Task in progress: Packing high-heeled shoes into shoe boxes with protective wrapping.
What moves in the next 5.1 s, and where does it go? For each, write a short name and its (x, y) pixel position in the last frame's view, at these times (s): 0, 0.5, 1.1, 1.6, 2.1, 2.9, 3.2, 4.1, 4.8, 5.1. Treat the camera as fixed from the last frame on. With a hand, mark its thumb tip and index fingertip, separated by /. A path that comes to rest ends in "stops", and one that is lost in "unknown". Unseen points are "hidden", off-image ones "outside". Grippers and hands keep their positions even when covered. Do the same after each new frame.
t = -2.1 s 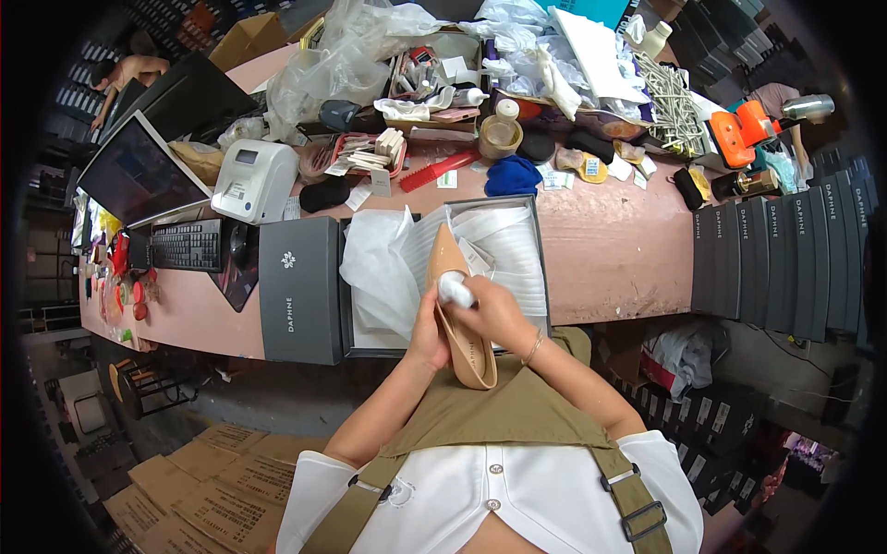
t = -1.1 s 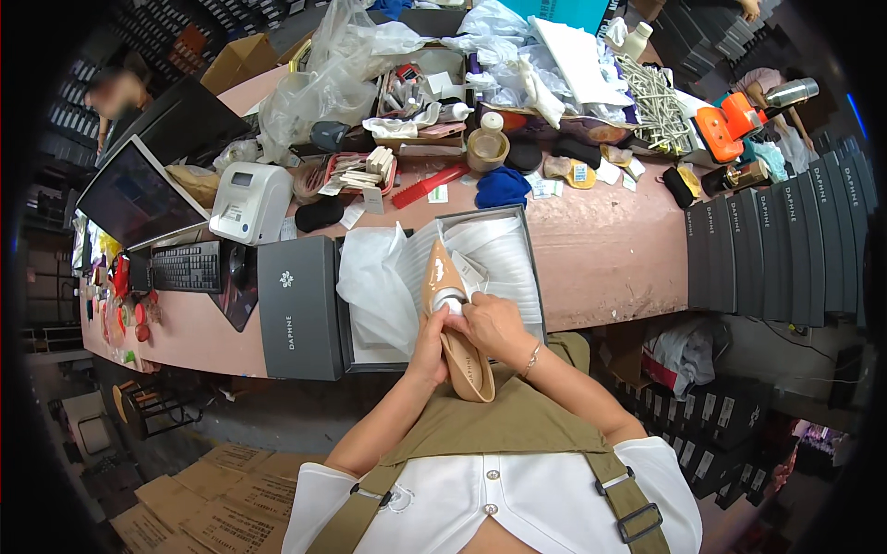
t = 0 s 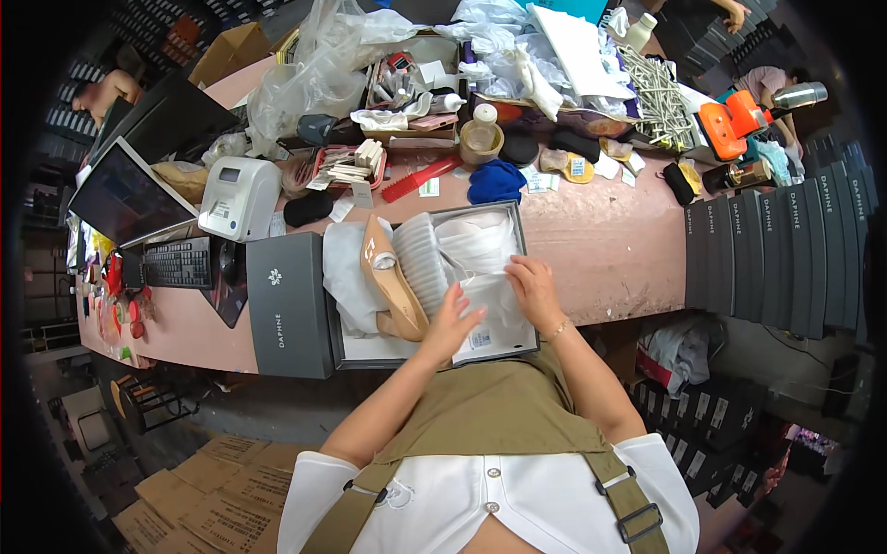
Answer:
beige high-heeled shoe: hidden hidden (484, 292) (452, 276) (467, 261) (534, 343) (502, 275) (494, 305) (475, 332) (467, 342)
crumpled white tissue wad: hidden hidden hidden hidden hidden hidden (510, 249) (498, 278) (473, 295) (461, 303)
white ribbed foam sheet: (485, 256) (569, 268) stops
white fabric shoe bag: (485, 284) (485, 284) (490, 307) (451, 276) (452, 244) (493, 258) stops
left hand: (473, 301)/(456, 282) (550, 361)/(560, 347) (466, 280)/(489, 276) (430, 274)/(437, 267) (372, 200)/(396, 189) (512, 224)/(526, 225) (497, 236)/(518, 245) (476, 275)/(503, 282) (443, 297)/(464, 292) (436, 306)/(457, 301)
right hand: (510, 280)/(509, 267) (499, 269)/(490, 240) (502, 269)/(510, 271) (469, 322)/(462, 299) (504, 314)/(516, 271) (579, 338)/(592, 318) (545, 281)/(558, 275) (661, 129)/(667, 107) (464, 302)/(464, 292) (471, 317)/(468, 308)

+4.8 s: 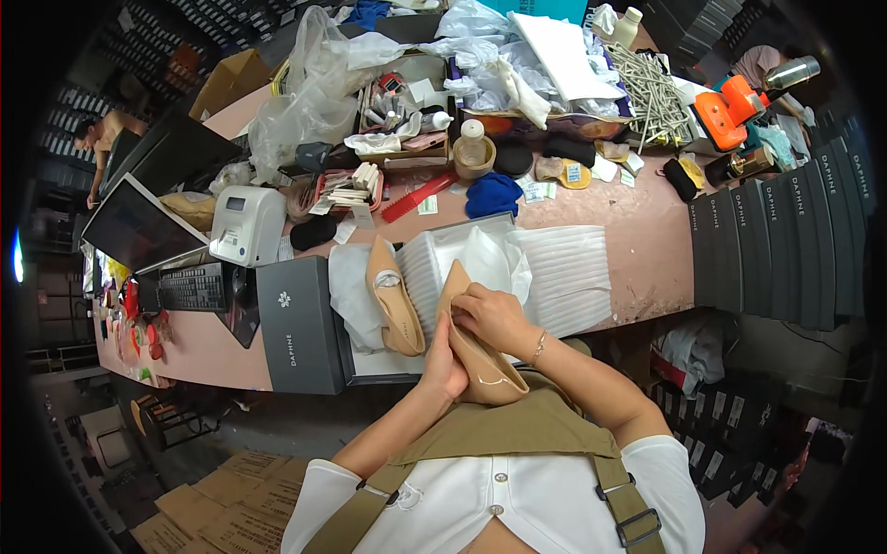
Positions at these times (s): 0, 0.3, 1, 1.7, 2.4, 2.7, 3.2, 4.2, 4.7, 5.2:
beige high-heeled shoe: (475, 346) (469, 357) (469, 351) (462, 350) (451, 343) (459, 350) (459, 365) (462, 362) (457, 363) (456, 340)
white molded toe insert: hidden hidden hidden (451, 315) (460, 303) (486, 289) stops
left hand: (442, 313)/(464, 308) (436, 323)/(457, 316) (437, 320)/(459, 313) (422, 322)/(445, 313) (415, 322)/(439, 312) (414, 318)/(445, 310) (417, 280)/(426, 277) (435, 282)/(440, 276) (427, 285)/(444, 286) (419, 303)/(458, 307)
right hand: (462, 318)/(462, 309) (470, 332)/(466, 324) (455, 321)/(456, 313) (453, 324)/(455, 305) (474, 324)/(474, 314) (439, 349)/(441, 327) (416, 338)/(416, 314) (448, 327)/(450, 306) (454, 373)/(431, 349) (463, 323)/(464, 312)

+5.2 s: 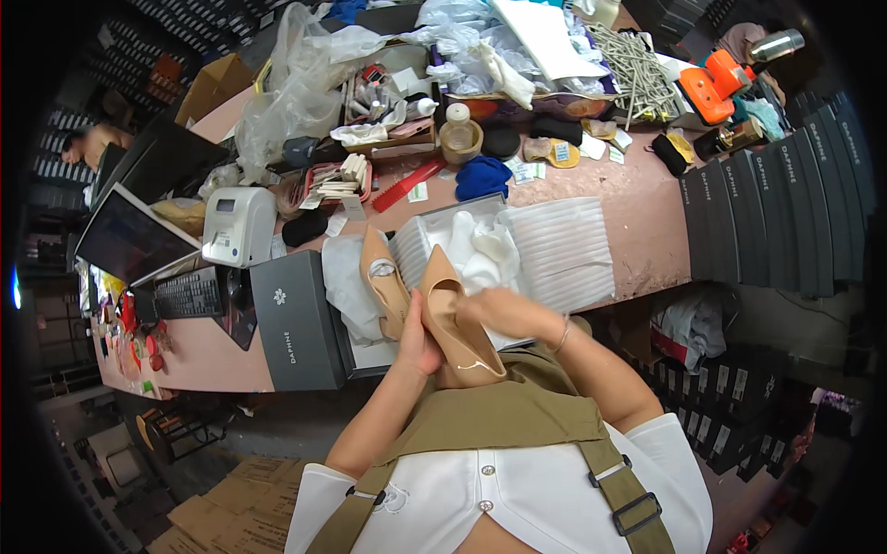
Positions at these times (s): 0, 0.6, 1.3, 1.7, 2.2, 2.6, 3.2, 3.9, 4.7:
beige high-heeled shoe: (455, 324) (459, 322) (459, 320) (451, 315) (457, 325) (458, 326) (450, 320) (453, 319) (436, 307)
crumpled white tissue wad: hidden hidden hidden hidden hidden hidden (455, 309) (439, 296) (427, 283)
white molded toe insert: (480, 270) (465, 284) (448, 299) (448, 301) (455, 301) (449, 298) (441, 293) hidden hidden
left hand: (414, 289)/(453, 291) (420, 287)/(453, 288) (445, 304)/(448, 295) (444, 308)/(434, 285) (462, 306)/(455, 283) (451, 317)/(440, 282) (425, 299)/(428, 287) (441, 300)/(428, 282) (431, 321)/(404, 295)
right hand: (459, 305)/(460, 295) (490, 255)/(491, 239) (473, 277)/(469, 263) (483, 261)/(487, 253) (470, 306)/(470, 292) (450, 277)/(435, 250) (466, 306)/(454, 282) (450, 301)/(445, 285) (430, 283)/(426, 237)

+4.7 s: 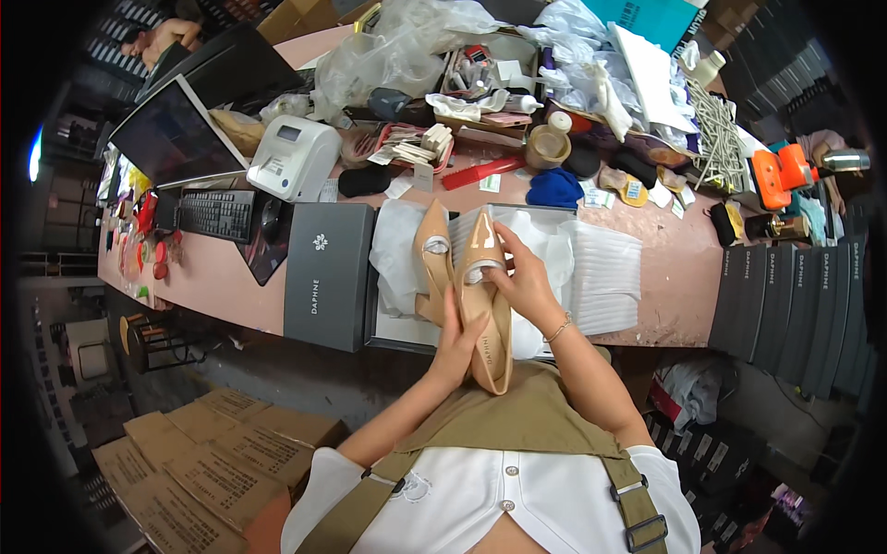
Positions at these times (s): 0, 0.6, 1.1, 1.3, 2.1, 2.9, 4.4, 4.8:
beige high-heeled shoe: (435, 260) (395, 292) (425, 270) (433, 278) (464, 280) (463, 278) (415, 264) (415, 264)
beige high-heeled shoe: (484, 299) (505, 236) (526, 265) (534, 271) (520, 275) (520, 271) (530, 295) (545, 281)
crumpled white tissue wad: (435, 247) (387, 265) (424, 252) (433, 250) (466, 250) (464, 248) hidden hidden
crumpled white tissue wad: (482, 273) (502, 216) (524, 242) (534, 246) (524, 248) (522, 240) (535, 273) (548, 266)
left hand: (476, 312)/(453, 277) (384, 302)/(375, 274) (423, 297)/(425, 287) (427, 321)/(420, 291) (453, 328)/(449, 294) (443, 324)/(443, 296) (548, 277)/(533, 218) (558, 267)/(540, 211)
right hand: (486, 274)/(495, 228) (509, 315)/(517, 305) (541, 291)/(552, 268) (555, 294)/(557, 268) (544, 305)/(547, 274) (555, 302)/(547, 273) (593, 257)/(596, 246) (596, 69)/(604, 64)

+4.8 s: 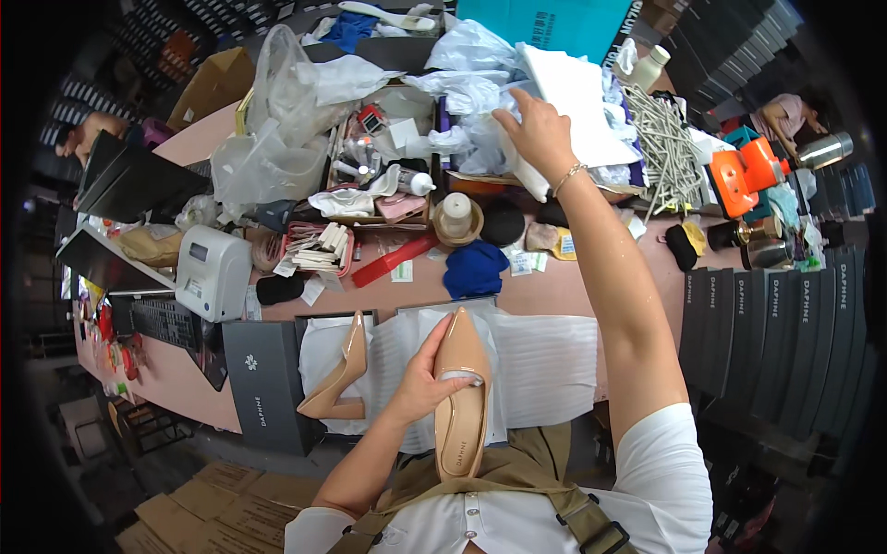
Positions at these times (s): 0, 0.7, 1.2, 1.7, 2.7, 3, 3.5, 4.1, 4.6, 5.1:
beige high-heeled shoe: (462, 395) (442, 419) (436, 404) (426, 402) (402, 440) (409, 452) (419, 466) (423, 471) (412, 465) (419, 460)
crumpled white tissue wad: (463, 378) (449, 394) (446, 388) (439, 385) (415, 412) (419, 421) (425, 430) (430, 437) (419, 430) (424, 428)
white cleaning cloth: (524, 163) (551, 344) (513, 267) (471, 214) (487, 229) (464, 400) (425, 388) (444, 360) (477, 412) (446, 344)
left hand: (473, 380)/(450, 315) (456, 396)/(433, 336) (456, 391)/(432, 333) (449, 388)/(426, 333) (430, 416)/(406, 350) (433, 426)/(412, 359) (436, 433)/(414, 372) (443, 440)/(419, 377) (429, 435)/(404, 375) (433, 429)/(408, 374)
right hand: (501, 119)/(513, 108) (551, 304)/(554, 307) (477, 231)/(481, 219) (461, 222)/(460, 196) (477, 217)/(477, 207) (462, 396)/(460, 386) (435, 417)/(425, 407) (448, 386)/(443, 379) (468, 415)/(470, 411) (441, 344)/(443, 339)

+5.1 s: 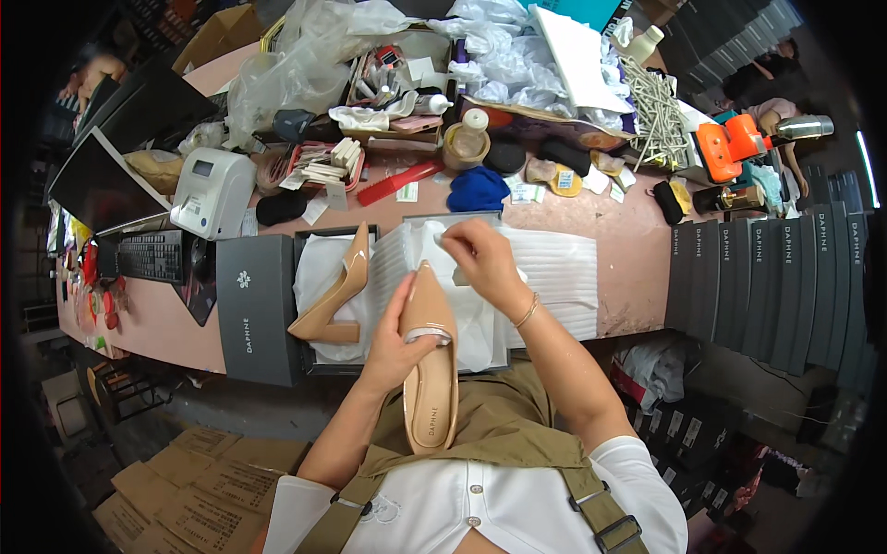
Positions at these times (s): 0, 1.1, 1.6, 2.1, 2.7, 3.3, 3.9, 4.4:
beige high-heeled shoe: (338, 291) (338, 291) (356, 295) (391, 320) (409, 326) (413, 295) (536, 287) (474, 351)
beige high-heeled shoe: (428, 356) (409, 322) (452, 311) (459, 315) (461, 323) (547, 266) (544, 226) (544, 226)
crumpled white tissue wad: hidden hidden (356, 276) (390, 292) (409, 304) (407, 267) hidden hidden
crumpled white tissue wad: (428, 335) (404, 297) (452, 284) (460, 285) (460, 298) hidden hidden hidden
white fabric shoe bag: (328, 287) (328, 287) (328, 287) (328, 287) (328, 287) (328, 287) (355, 277) (389, 285)
white cleaning cloth: (452, 255) (477, 120) stops
left hand: (438, 335)/(414, 277) (369, 305)/(338, 267) (357, 315)/(346, 296) (376, 353)/(360, 321) (405, 365)/(382, 333) (412, 328)/(389, 299) (316, 246)/(308, 266) (371, 297)/(379, 261)
right hand: (452, 244)/(454, 238) (440, 348)/(440, 311) (474, 334)/(478, 307) (482, 340)/(484, 311) (478, 353)/(486, 321) (542, 288)/(563, 252) (580, 328)/(527, 296) (544, 377)/(494, 356)

